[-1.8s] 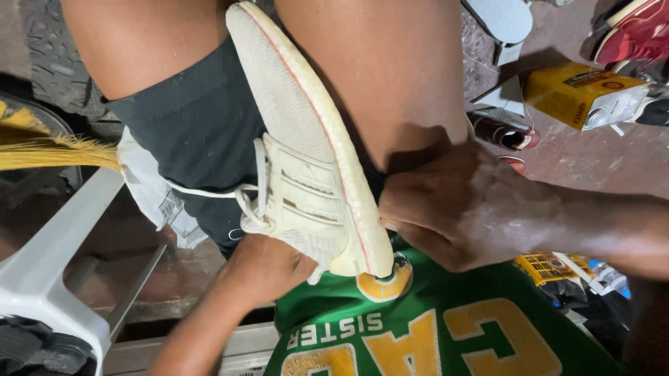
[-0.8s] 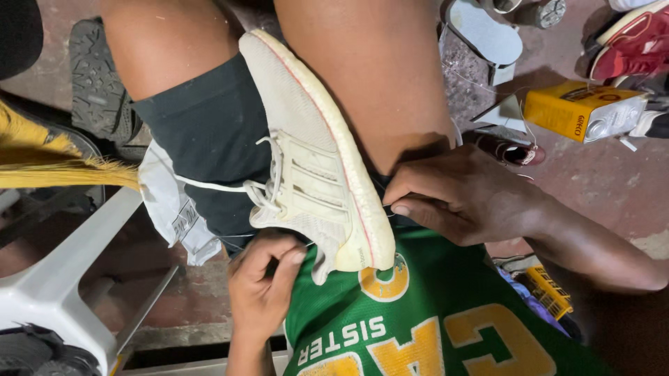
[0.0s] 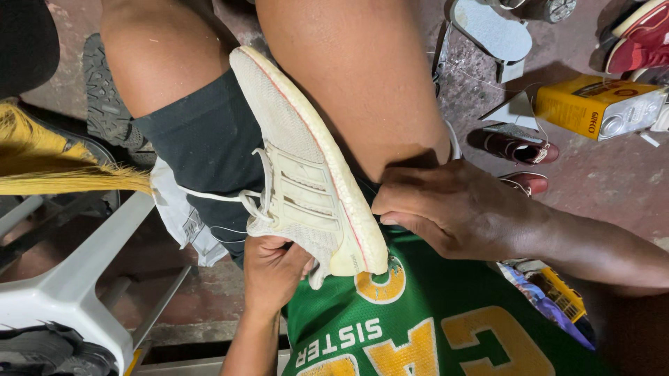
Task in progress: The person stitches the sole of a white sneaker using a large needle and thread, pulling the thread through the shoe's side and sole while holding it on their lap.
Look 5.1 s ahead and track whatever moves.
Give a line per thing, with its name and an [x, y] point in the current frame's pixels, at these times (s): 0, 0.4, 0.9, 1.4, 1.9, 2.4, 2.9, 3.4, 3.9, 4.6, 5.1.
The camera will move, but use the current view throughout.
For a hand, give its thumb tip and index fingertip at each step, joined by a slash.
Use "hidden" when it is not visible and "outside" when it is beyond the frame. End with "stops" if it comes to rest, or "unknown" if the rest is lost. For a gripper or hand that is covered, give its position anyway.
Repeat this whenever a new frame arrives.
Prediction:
white sneaker: [308, 172] [307, 169] [312, 170] [306, 174] [296, 175] [306, 158] [307, 153] [300, 152] [301, 151] [308, 158] [303, 167]
large stitching needle with handle: hidden hidden hidden hidden [435, 200] [438, 195] [395, 224] [415, 218] [395, 218] [403, 232] [399, 211]
white thread: [228, 232] [229, 230] [229, 230] [226, 236] [389, 203] [400, 198] [361, 216] [373, 223] [371, 214] [411, 146] [386, 152]
left hand: [314, 234]/[319, 232] [317, 228]/[322, 222] [320, 232]/[327, 220] [320, 232]/[325, 221] [278, 263]/[278, 251] [397, 223]/[399, 199] [340, 221]/[335, 203] [381, 246]/[391, 184] [389, 251]/[379, 169] [392, 245]/[373, 157] [301, 236]/[299, 226]
right hand: [386, 227]/[377, 215] [383, 222]/[374, 212] [387, 227]/[385, 211] [383, 228]/[425, 196] [429, 206]/[482, 185] [419, 215]/[459, 192] [389, 235]/[388, 223] [401, 236]/[402, 224] [383, 235]/[383, 214] [416, 230]/[398, 205] [367, 259]/[359, 184]

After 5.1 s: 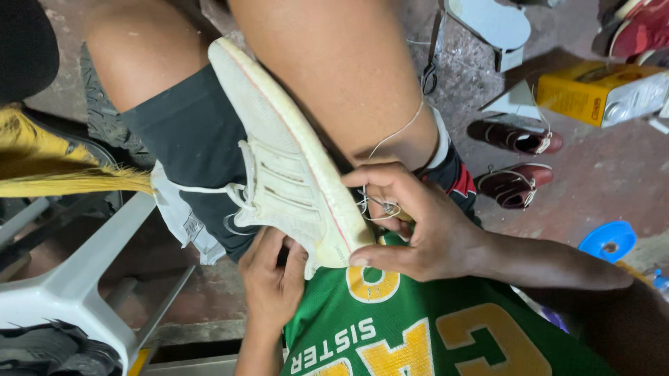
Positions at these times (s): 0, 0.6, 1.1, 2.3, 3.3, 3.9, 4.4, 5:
large stitching needle with handle: [389, 208] [379, 205] [408, 205] [454, 148] [409, 147] [368, 201] [336, 245] [340, 233]
white thread: [376, 148] [368, 181] [371, 188] [412, 179] [367, 182] [354, 200] [343, 213] [343, 213]
left hand: [295, 235]/[293, 226] [226, 246]/[216, 284] [313, 238]/[316, 226] [301, 234]/[311, 231] [296, 243]/[296, 242] [293, 247]/[290, 197] [297, 253]/[292, 194] [300, 247]/[291, 194]
right hand: [358, 257]/[348, 181] [346, 245]/[344, 175] [382, 256]/[385, 137] [448, 160]/[436, 182] [390, 158]/[404, 176] [414, 206]/[395, 191] [376, 248]/[345, 232] [390, 241]/[354, 222]

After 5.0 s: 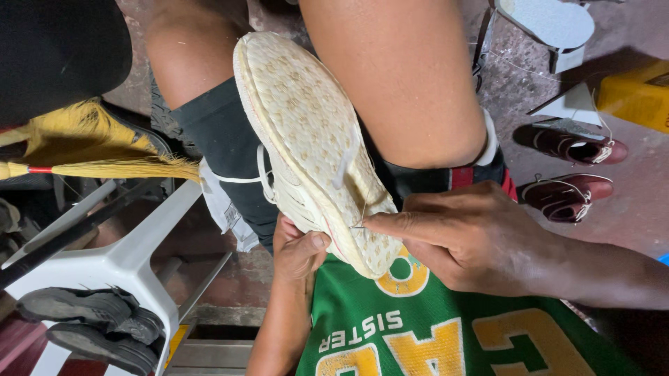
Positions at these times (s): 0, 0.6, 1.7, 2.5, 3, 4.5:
white sneaker: [308, 157] [319, 167] [323, 156] [332, 157] [329, 160] [326, 162]
large stitching needle with handle: [361, 227] [368, 207] hidden hidden hidden hidden
white thread: [365, 207] hidden hidden [281, 243] [293, 248] hidden
left hand: [321, 239]/[315, 187] [350, 245]/[340, 204] [349, 235]/[345, 199] [234, 247]/[234, 238] [265, 262]/[273, 258] [334, 218]/[339, 211]
right hand: [410, 238]/[375, 217] [404, 205]/[371, 196] [379, 206]/[384, 202] [406, 191]/[402, 188] [401, 190]/[395, 187] [395, 215]/[392, 189]

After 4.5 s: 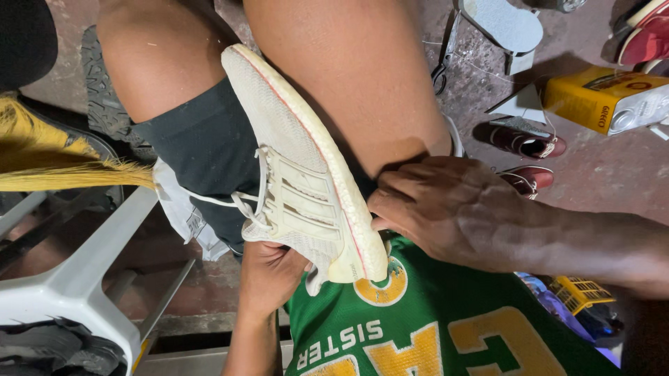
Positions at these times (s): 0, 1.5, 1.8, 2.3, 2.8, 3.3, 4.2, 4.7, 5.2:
white sneaker: [305, 175] [301, 174] [302, 175] [295, 181] [300, 169] [307, 165] stops
large stitching needle with handle: hidden hidden hidden [433, 202] [411, 215] [387, 222] [399, 231] [385, 226] [391, 230]
white thread: hidden [237, 252] [295, 233] [387, 201] [387, 203] [368, 222] [358, 236] [377, 203] [400, 163]
left hand: [316, 234]/[321, 227] [346, 254]/[332, 221] [346, 252]/[335, 218] [312, 267]/[295, 254] [400, 228]/[395, 206] [369, 220]/[365, 211] [316, 234]/[321, 218] [388, 253]/[389, 169] [404, 254]/[376, 155]
right hand: [383, 234]/[379, 206] [395, 230]/[382, 216] [379, 229]/[406, 198] [420, 207]/[454, 185] [417, 220]/[442, 195] [402, 226]/[416, 225] [388, 246]/[389, 239] [379, 251]/[375, 237] [463, 180]/[450, 170]

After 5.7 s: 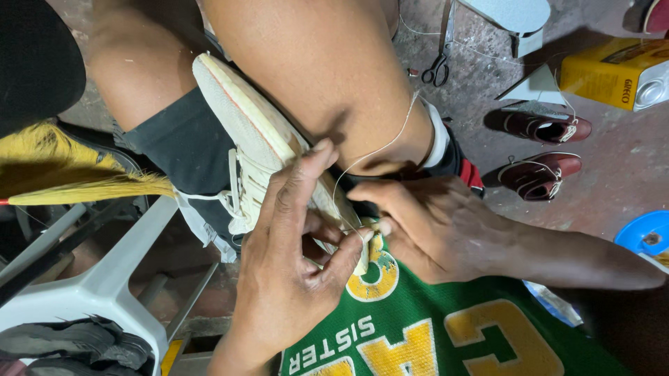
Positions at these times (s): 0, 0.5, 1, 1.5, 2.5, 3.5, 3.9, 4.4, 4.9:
white sneaker: [263, 159] [285, 173] [279, 172] [281, 164] [282, 177] [290, 185] [294, 182] [272, 173] [291, 172]
large stitching needle with handle: [372, 226] [389, 197] [369, 210] [370, 197] [376, 205] [355, 174] [368, 145] [332, 209] [295, 275]
white thread: [371, 153] [362, 193] [361, 203] [361, 185] [393, 153] [358, 172] [341, 181] [348, 174] [294, 239]
left hand: [367, 238]/[324, 142] [285, 248]/[287, 235] [267, 245]/[258, 284] [241, 241]/[238, 241] [289, 238]/[274, 260] [302, 248]/[305, 248] [297, 248]/[297, 226] [274, 258]/[279, 199] [279, 256]/[289, 193]
right hand: [385, 226]/[361, 185] [363, 249]/[352, 172] [332, 242]/[326, 160] [335, 240]/[330, 146] [382, 213]/[387, 209] [337, 190]/[356, 196] [351, 162]/[365, 177] [425, 168]/[410, 147] [349, 273]/[305, 264]

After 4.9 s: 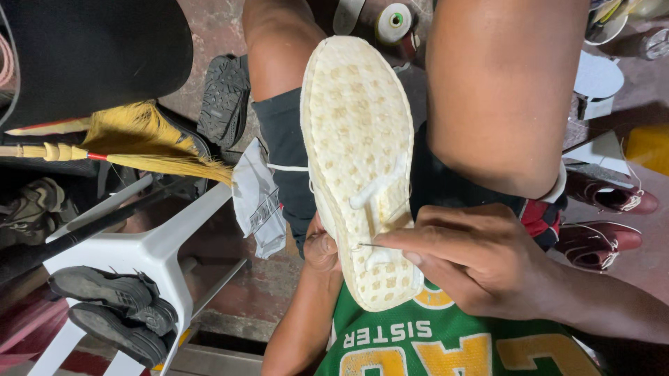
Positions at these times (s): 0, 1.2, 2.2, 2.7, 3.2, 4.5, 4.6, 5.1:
white sneaker: [358, 172] [355, 166] [360, 157] [374, 156] [372, 159] [358, 169] [359, 166] [354, 163]
large stitching needle with handle: [370, 245] [404, 201] hidden hidden hidden hidden hidden hidden
white thread: [376, 214] hidden hidden [324, 224] [286, 232] hidden hidden hidden
left hand: [332, 244]/[349, 192] [377, 233]/[374, 204] [383, 224]/[380, 197] [292, 241]/[303, 249] [359, 240]/[354, 234] [360, 217]/[366, 216] stops
right hand: [417, 255]/[385, 235] [449, 223]/[416, 194] [410, 207]/[411, 194] [433, 194]/[420, 188] [430, 195]/[417, 191] [442, 208]/[418, 194] [444, 207]/[418, 194] [435, 202]/[419, 192]

